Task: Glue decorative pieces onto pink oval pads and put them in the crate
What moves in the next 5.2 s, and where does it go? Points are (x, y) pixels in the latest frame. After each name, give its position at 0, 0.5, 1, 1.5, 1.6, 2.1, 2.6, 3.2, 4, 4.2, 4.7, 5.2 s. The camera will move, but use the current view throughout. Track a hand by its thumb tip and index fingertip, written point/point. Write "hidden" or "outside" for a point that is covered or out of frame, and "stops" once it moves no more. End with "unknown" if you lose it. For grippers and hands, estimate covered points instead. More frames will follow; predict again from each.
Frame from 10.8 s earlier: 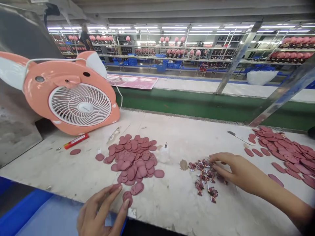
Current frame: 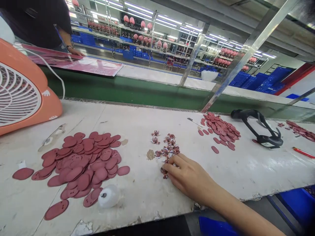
small red-and-white decorative figure: (165, 172) (165, 189) outside outside outside outside outside outside outside outside outside outside
right hand: (170, 172)/(165, 172) (167, 179)/(160, 190) outside outside outside outside outside outside outside outside outside outside

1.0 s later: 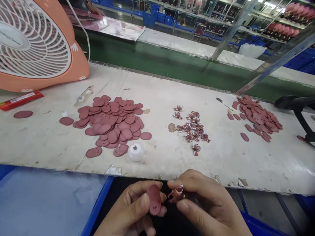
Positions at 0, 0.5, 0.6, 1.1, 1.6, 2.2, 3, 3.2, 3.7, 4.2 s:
pink oval pad: (154, 199) (153, 209) (153, 210) (153, 210) (153, 210) (154, 209) (152, 205) (151, 204) (151, 204) (146, 212)
small red-and-white decorative figure: (177, 194) (163, 207) (162, 208) (161, 212) (158, 213) (157, 215) (155, 212) (155, 210) (158, 213) outside
left hand: (151, 193)/(161, 190) (153, 202)/(161, 199) (153, 204)/(161, 200) (154, 203)/(161, 198) (155, 204)/(160, 200) (154, 202)/(160, 200) (152, 198)/(158, 197) (153, 197)/(159, 199) (152, 206)/(158, 197) (143, 225)/(152, 197)
right hand: (177, 203)/(171, 188) (165, 213)/(153, 200) (164, 215)/(152, 203) (166, 216)/(154, 213) (167, 217)/(156, 217) (165, 217)/(156, 220) (165, 210)/(153, 209) (163, 210)/(152, 208) (165, 228)/(157, 194) (163, 224)/(152, 218)

